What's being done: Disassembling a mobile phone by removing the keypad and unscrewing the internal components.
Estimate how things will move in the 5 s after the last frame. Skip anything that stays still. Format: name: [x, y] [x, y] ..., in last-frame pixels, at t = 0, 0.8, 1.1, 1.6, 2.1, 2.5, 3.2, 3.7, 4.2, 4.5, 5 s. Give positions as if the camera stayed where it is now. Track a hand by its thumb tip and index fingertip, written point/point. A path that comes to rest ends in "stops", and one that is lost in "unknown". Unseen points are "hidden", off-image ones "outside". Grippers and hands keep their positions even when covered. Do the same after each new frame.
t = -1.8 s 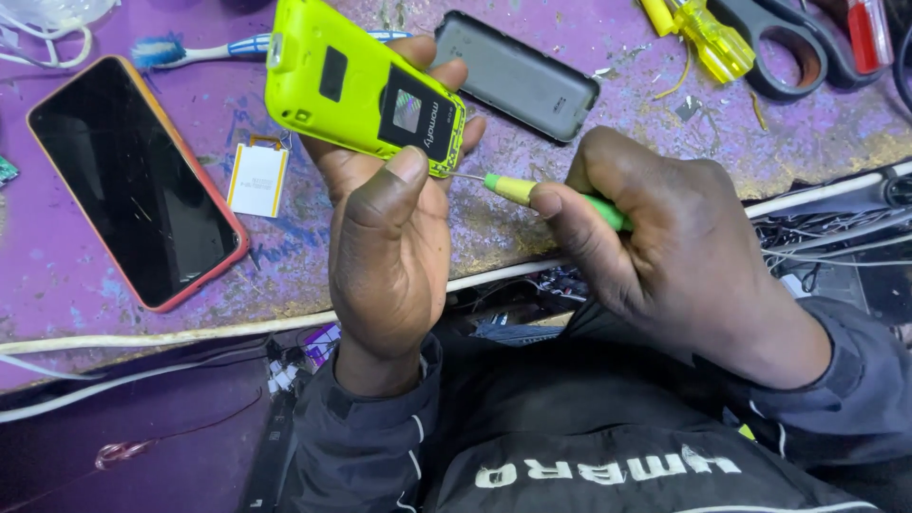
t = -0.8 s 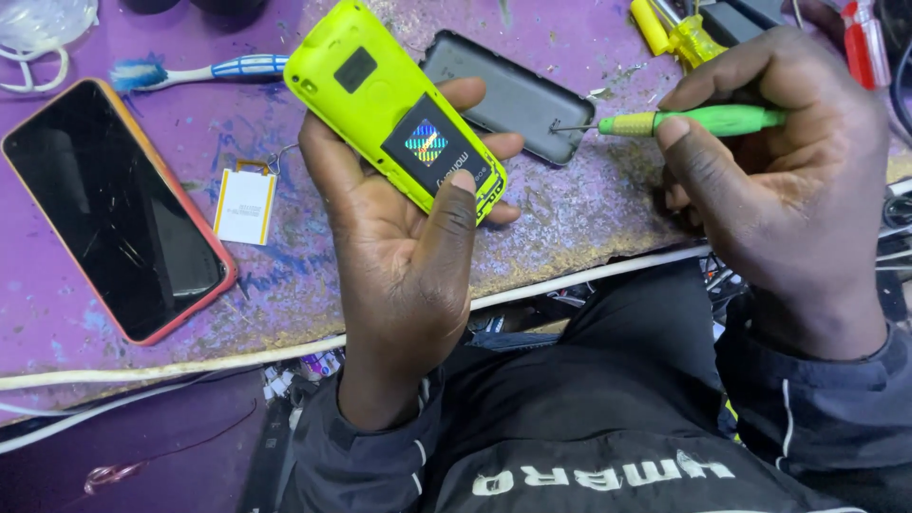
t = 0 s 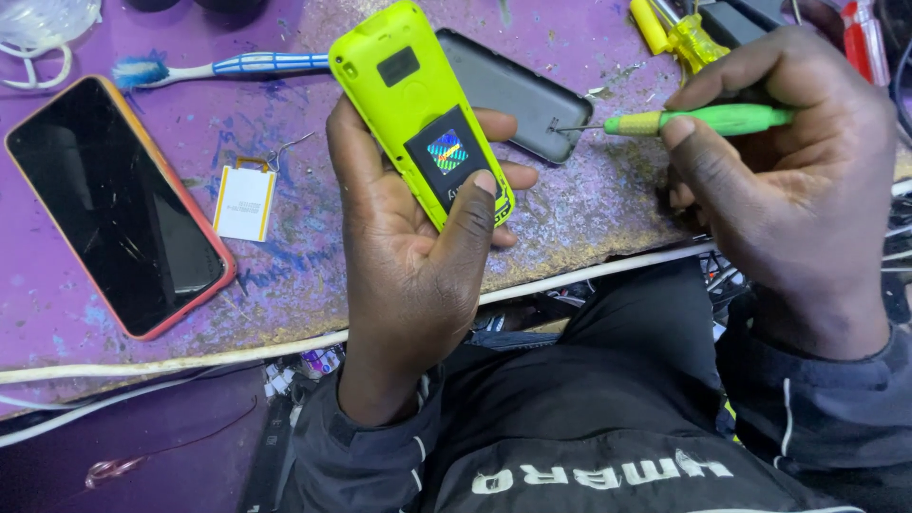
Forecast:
lime green keypad phone: [422, 120] [422, 123] [417, 126] [409, 118] [410, 114] [395, 114] [390, 120] [393, 117] [390, 115] [394, 121] [386, 114]
green-handled screwdriver: [681, 123] [787, 55] [605, 103] [598, 107] [571, 158] [568, 142] [568, 139] [563, 141] [557, 145] [569, 141] [731, 160]
left hand: [484, 166]/[419, 96] [485, 168]/[420, 100] [482, 171]/[423, 116] [479, 183]/[425, 125] [484, 181]/[418, 123] [472, 171]/[408, 114] [457, 170]/[400, 112] [464, 170]/[405, 113] [463, 178]/[402, 109] stops
right hand: [663, 104]/[690, 102] [693, 70]/[692, 82] [563, 131]/[560, 117] [570, 124]/[566, 116] [517, 175]/[520, 167] [499, 164]/[511, 160] [490, 163]/[502, 160] [496, 160]/[498, 158] [490, 175]/[500, 166] [499, 176]/[497, 166] [747, 73]/[661, 111]

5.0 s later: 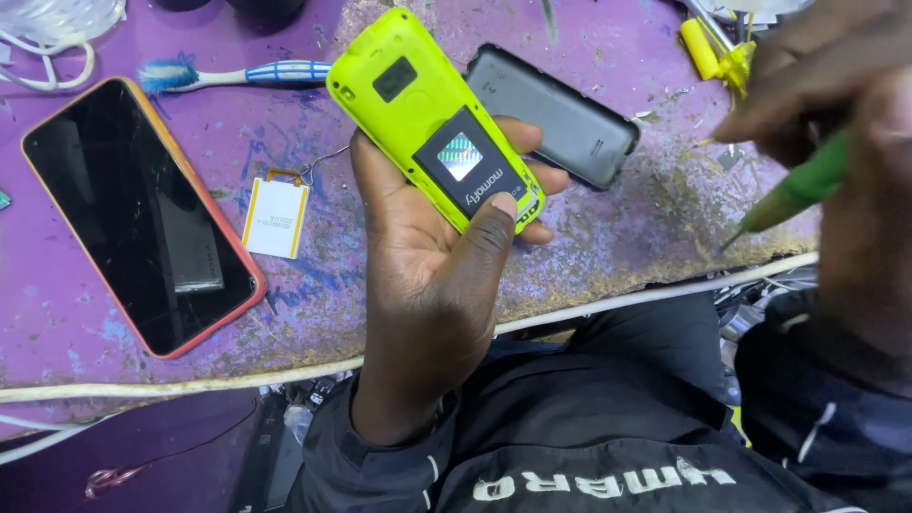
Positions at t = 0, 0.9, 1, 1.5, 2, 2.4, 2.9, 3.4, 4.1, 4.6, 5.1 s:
lime green keypad phone: [435, 125] [423, 120] [423, 120] [429, 122] [439, 128] [446, 135] stops
green-handled screwdriver: [798, 188] [688, 223] [686, 222] [674, 213] [633, 198] [636, 223] [627, 222] [627, 230] [636, 228] [635, 243] [632, 230]
left hand: [508, 191]/[453, 124] [510, 192]/[449, 125] [509, 191]/[449, 125] [513, 197]/[447, 117] [503, 206]/[440, 108] [512, 216]/[438, 114] [514, 219]/[450, 128] stops
right hand: [834, 102]/[716, 131] [655, 233]/[687, 231] [653, 230]/[694, 221] [629, 220]/[665, 210] [654, 200]/[688, 211] [645, 247]/[684, 212] [643, 247]/[680, 205] [636, 245]/[674, 254] [652, 230]/[672, 247] [661, 263]/[665, 233] [649, 249]/[664, 233]

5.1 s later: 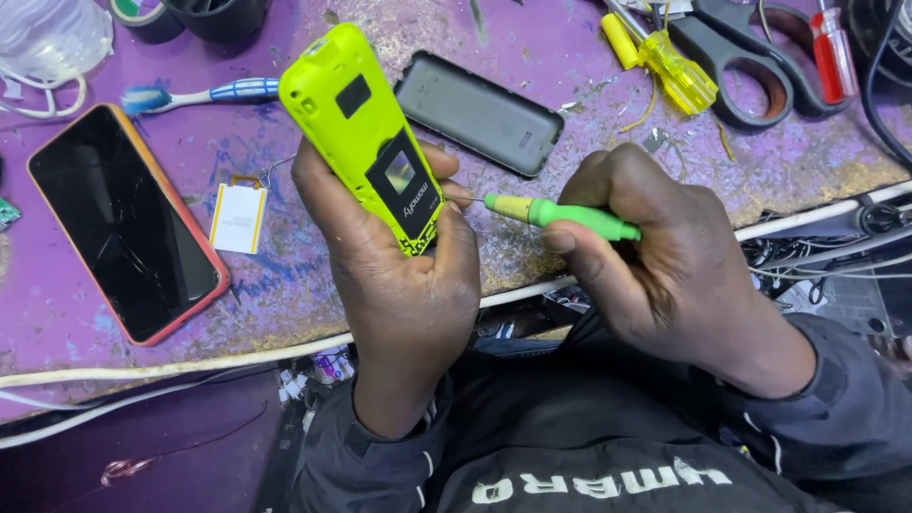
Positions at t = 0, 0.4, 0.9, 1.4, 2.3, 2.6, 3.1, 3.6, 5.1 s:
lime green keypad phone: [362, 138] [364, 140] [401, 126] [417, 155] [420, 159] [421, 161] [412, 166] [366, 190] [376, 192]
green-handled screwdriver: [546, 214] [549, 216] [626, 154] [634, 159] [635, 158] [634, 158] [620, 110] [580, 81] [574, 58]
black phone back cover: [479, 114] [479, 114] [479, 114] [479, 114] [479, 114] [479, 114] [479, 114] [479, 114] [397, 180]
left hand: [437, 211]/[364, 127] [440, 206]/[370, 133] [467, 185]/[374, 95] [466, 188]/[443, 159] [467, 193]/[445, 164] [467, 197]/[449, 168] [452, 202]/[436, 146] [435, 199]/[387, 140] [364, 188]/[398, 98]
right hand: [557, 230]/[580, 216] [558, 223]/[570, 234] [654, 176]/[600, 140] [659, 181]/[599, 155] [652, 184]/[599, 158] [649, 185]/[597, 158] [622, 151]/[576, 132] [550, 146]/[574, 89] [476, 251]/[438, 190]

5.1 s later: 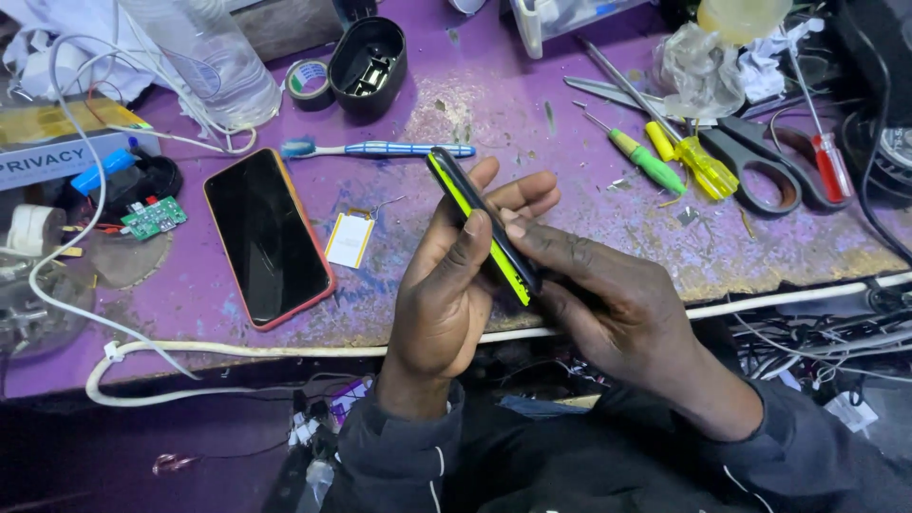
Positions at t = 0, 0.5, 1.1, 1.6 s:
lime green keypad phone: [475, 228] [476, 220] [487, 202] [513, 220]
black phone back cover: [492, 221] [490, 215] [588, 199] [559, 254]
left hand: [477, 220]/[499, 164] [472, 204]/[513, 164] [462, 191]/[513, 166] [470, 199]/[537, 190]
right hand: [542, 284]/[521, 232] [510, 312]/[506, 220] [616, 220]/[608, 144] [612, 206]/[560, 200]

